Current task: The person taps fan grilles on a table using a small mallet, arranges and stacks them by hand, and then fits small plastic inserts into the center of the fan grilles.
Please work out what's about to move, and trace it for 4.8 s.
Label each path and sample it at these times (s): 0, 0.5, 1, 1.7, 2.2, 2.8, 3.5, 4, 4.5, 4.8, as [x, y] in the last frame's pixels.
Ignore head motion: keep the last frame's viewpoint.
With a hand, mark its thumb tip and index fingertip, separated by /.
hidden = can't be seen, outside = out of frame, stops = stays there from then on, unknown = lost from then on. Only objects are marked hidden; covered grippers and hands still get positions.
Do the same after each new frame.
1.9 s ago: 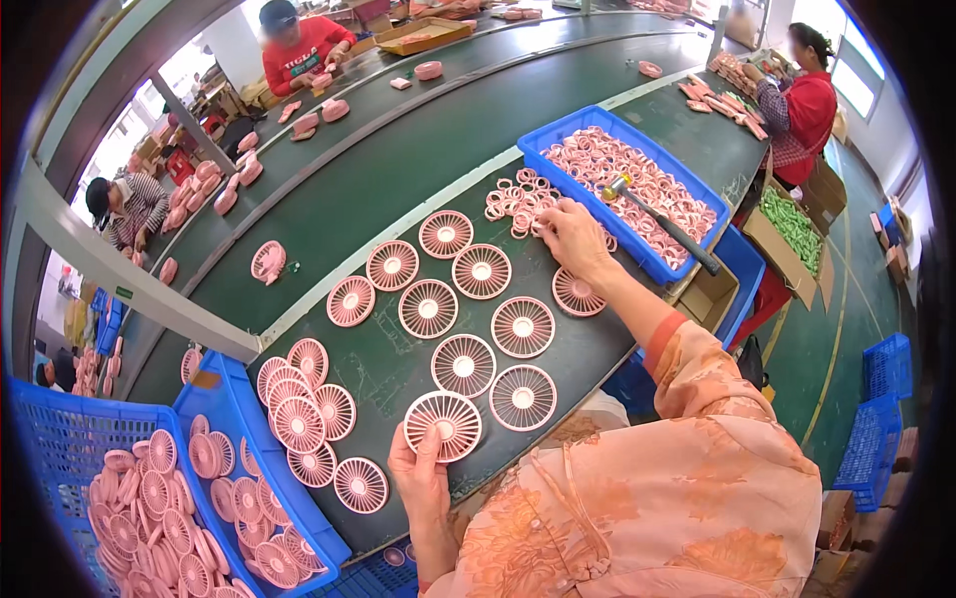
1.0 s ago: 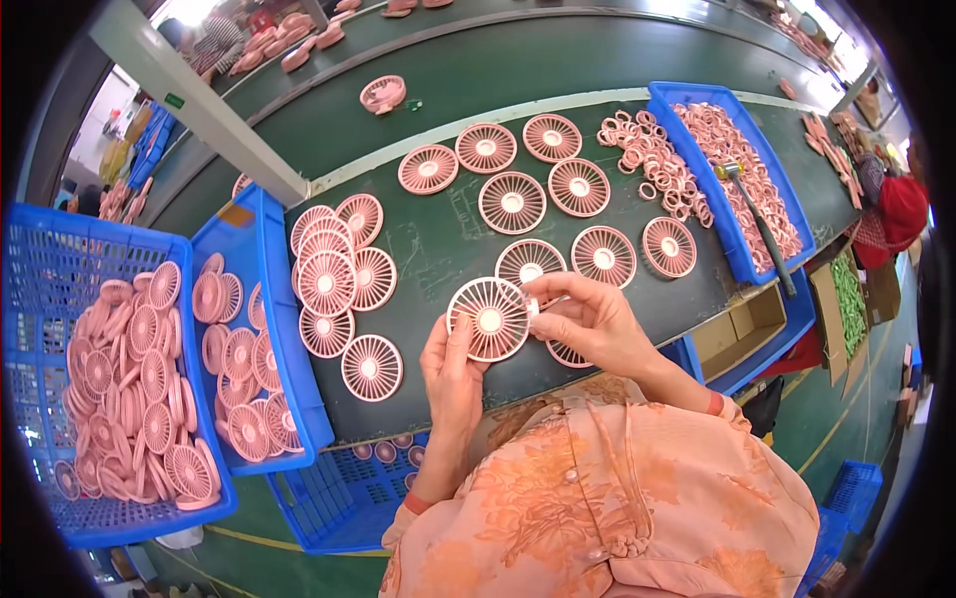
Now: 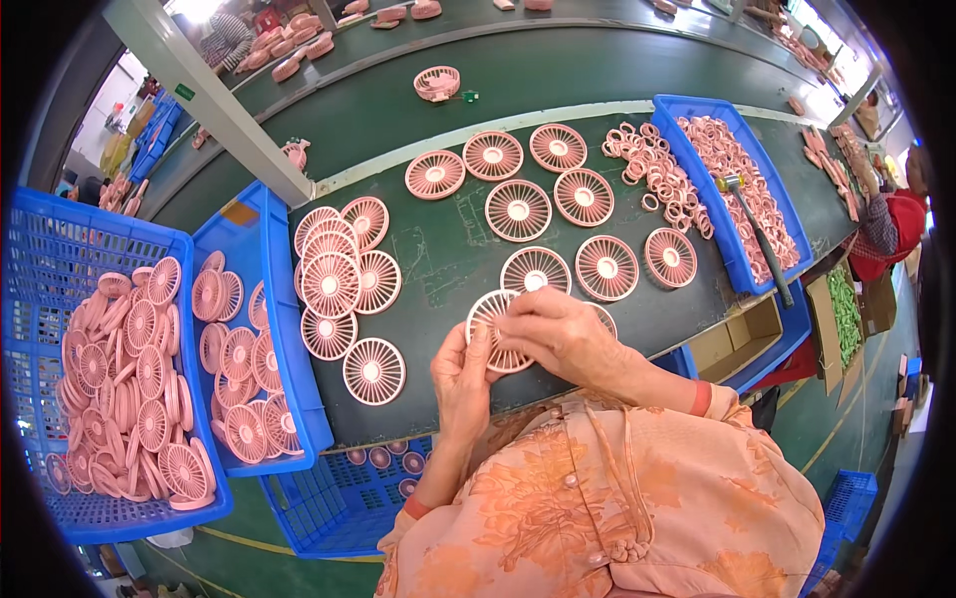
pink round fan grille: [502, 330] [489, 325] [445, 234] stops
pink round fan grille: [330, 284] [330, 284] [330, 284] [336, 290] [481, 318] [485, 323] [494, 331] [507, 346] [521, 345] [450, 319]
small pink plastic ring: hidden hidden [635, 202] [562, 279] [520, 315] [488, 322] [491, 329] hidden hidden hidden
left hand: [478, 327]/[493, 323] [487, 329]/[478, 320] [466, 259]/[456, 232] [379, 285]/[317, 255] [453, 313]/[464, 314] [465, 332]/[473, 320] [482, 346]/[481, 327] [491, 350]/[485, 339] [509, 352]/[497, 337] [454, 339]/[450, 320]
right hand: [512, 341]/[503, 328] [579, 257]/[583, 230] [636, 211]/[643, 209] [573, 286]/[565, 270] [529, 323]/[518, 306] [494, 335]/[486, 315] [506, 341]/[496, 329] [505, 355]/[497, 310] [518, 343]/[506, 330] [657, 220]/[672, 224]

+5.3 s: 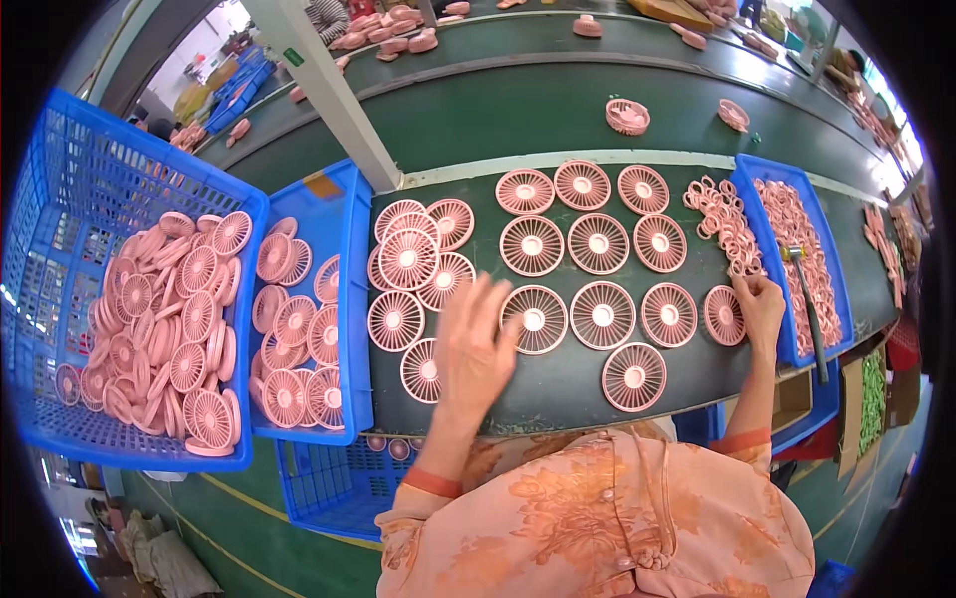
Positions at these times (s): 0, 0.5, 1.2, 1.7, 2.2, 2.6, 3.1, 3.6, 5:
pink round fan grille: [408, 259] [408, 258] [543, 354] [559, 362] [563, 378] [572, 408] [579, 419] [570, 404] [556, 393]
small pink plastic ring: [738, 277] [722, 292] [579, 357] [564, 365] [557, 376] hidden hidden hidden hidden
left hand: [516, 320]/[501, 285] [424, 281]/[380, 241] [517, 350]/[533, 342] [537, 366]/[551, 357] [543, 375]/[552, 369] [566, 406]/[565, 393] [569, 417]/[569, 404] [562, 417]/[561, 401] [452, 297]/[411, 278]
right hand: [738, 276]/[744, 288] [725, 287]/[727, 289] [585, 371]/[575, 351] [568, 377]/[564, 360] [567, 395]/[563, 377] [571, 420]/[562, 369] [580, 417]/[566, 391] [622, 398]/[617, 365] [749, 252]/[744, 257]

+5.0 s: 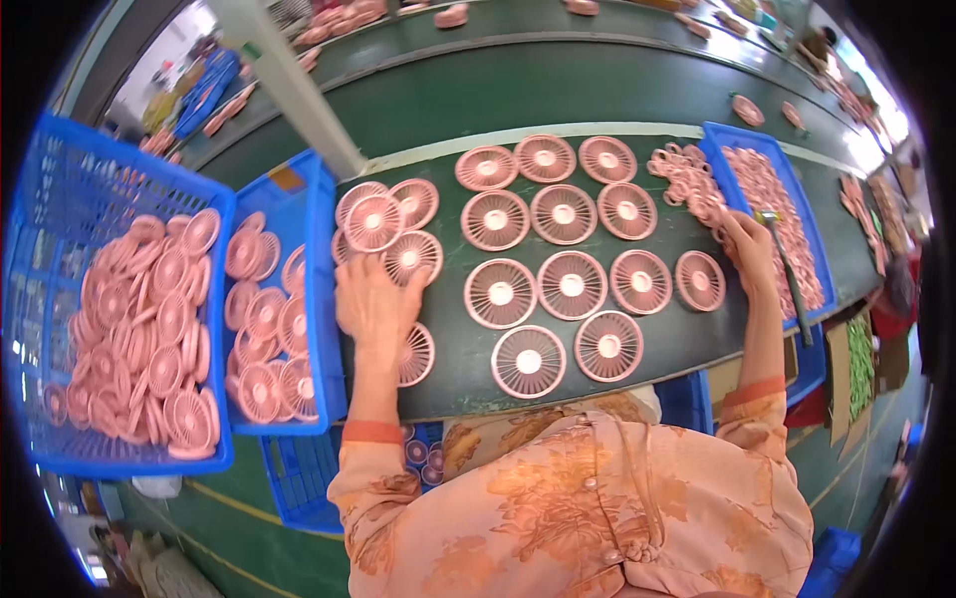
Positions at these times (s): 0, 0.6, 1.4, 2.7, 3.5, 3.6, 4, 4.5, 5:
pink round fan grille: [412, 259] [414, 258] [499, 319] [528, 348] [436, 265] stops
pink round fan grille: [405, 354] [405, 354] [405, 354] [405, 354] [400, 351] [398, 353] [412, 370] [475, 345] [500, 338]
small pink plastic ring: [720, 233] [662, 228] [523, 321] [528, 347] hidden hidden hidden hidden hidden
small pink plastic ring: hidden hidden hidden [732, 260] [728, 233] [726, 233] [721, 230] [556, 321] [499, 339]
left hand: [420, 274]/[378, 258] [421, 272]/[380, 248] [473, 316]/[486, 310] [524, 348]/[522, 328] [423, 365]/[385, 327] [422, 372]/[382, 333] [436, 388]/[386, 341] [462, 341]/[457, 333] [478, 340]/[487, 331]
right hand: [722, 216]/[717, 221] [674, 233]/[664, 226] [530, 333]/[521, 306] [533, 339]/[518, 325] [714, 247]/[719, 239] [721, 246]/[726, 239] [711, 235]/[713, 237] [559, 337]/[549, 301] [510, 353]/[501, 331]

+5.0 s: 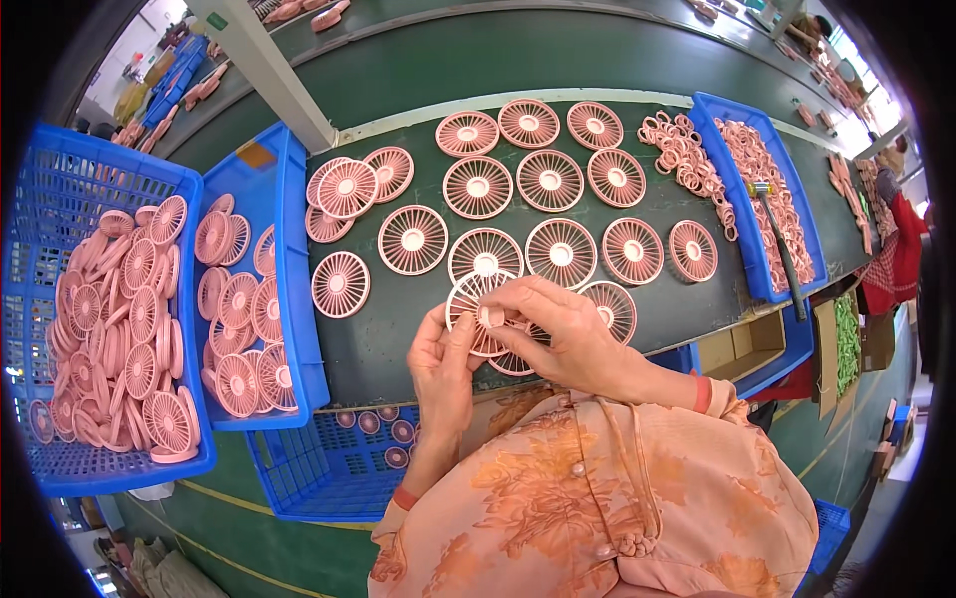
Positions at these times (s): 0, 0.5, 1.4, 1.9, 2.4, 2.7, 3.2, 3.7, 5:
pink round fan grille: [485, 312] [497, 321] [427, 331] stops
pink round fan grille: [341, 284] [341, 284] [341, 284] [354, 282] [361, 292] [478, 299] [494, 305] [504, 303] [531, 356]
small pink plastic ring: [730, 233] [730, 233] [730, 233] [728, 235] [701, 226] [608, 272] [579, 289] [547, 294] hidden
left hand: [463, 316]/[472, 305] [473, 320]/[480, 313] [409, 323]/[387, 294] [369, 289]/[342, 265] [366, 292]/[349, 281] [477, 302]/[461, 286] [489, 306]/[478, 288] [479, 301]/[492, 290] [530, 349]/[536, 329]
right hand: [499, 329]/[488, 305] [508, 336]/[497, 322] [582, 294]/[581, 256] [721, 245]/[730, 234] [702, 237]/[704, 237] [616, 270]/[610, 263] [588, 282]/[574, 273] [555, 309]/[546, 281] [546, 376]/[532, 351]

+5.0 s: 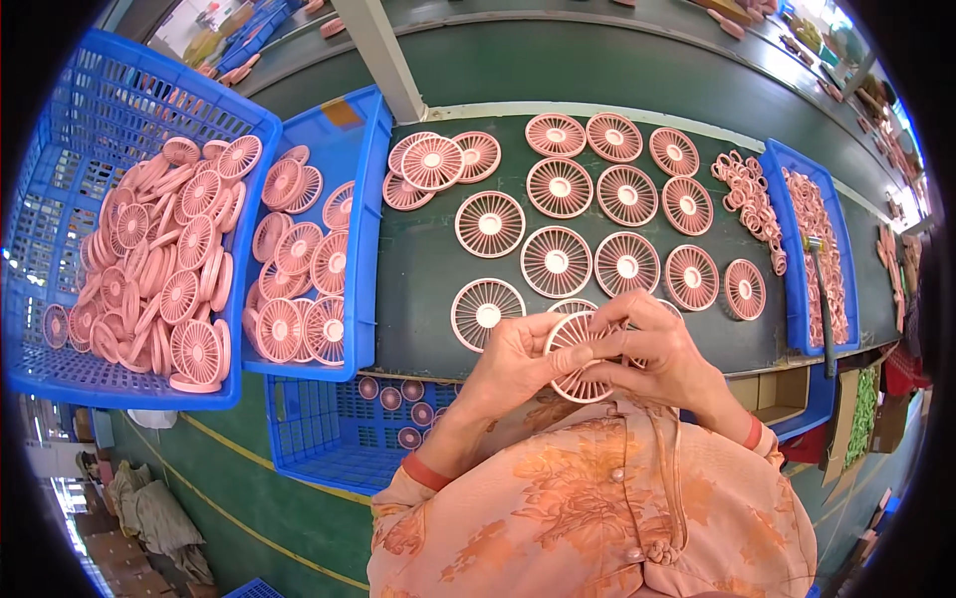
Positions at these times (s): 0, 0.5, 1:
left hand: [587, 349]/[594, 332] [593, 369]/[595, 337] [584, 359]/[583, 325]
right hand: [595, 378]/[589, 351] [595, 354]/[582, 336] [587, 348]/[575, 328]

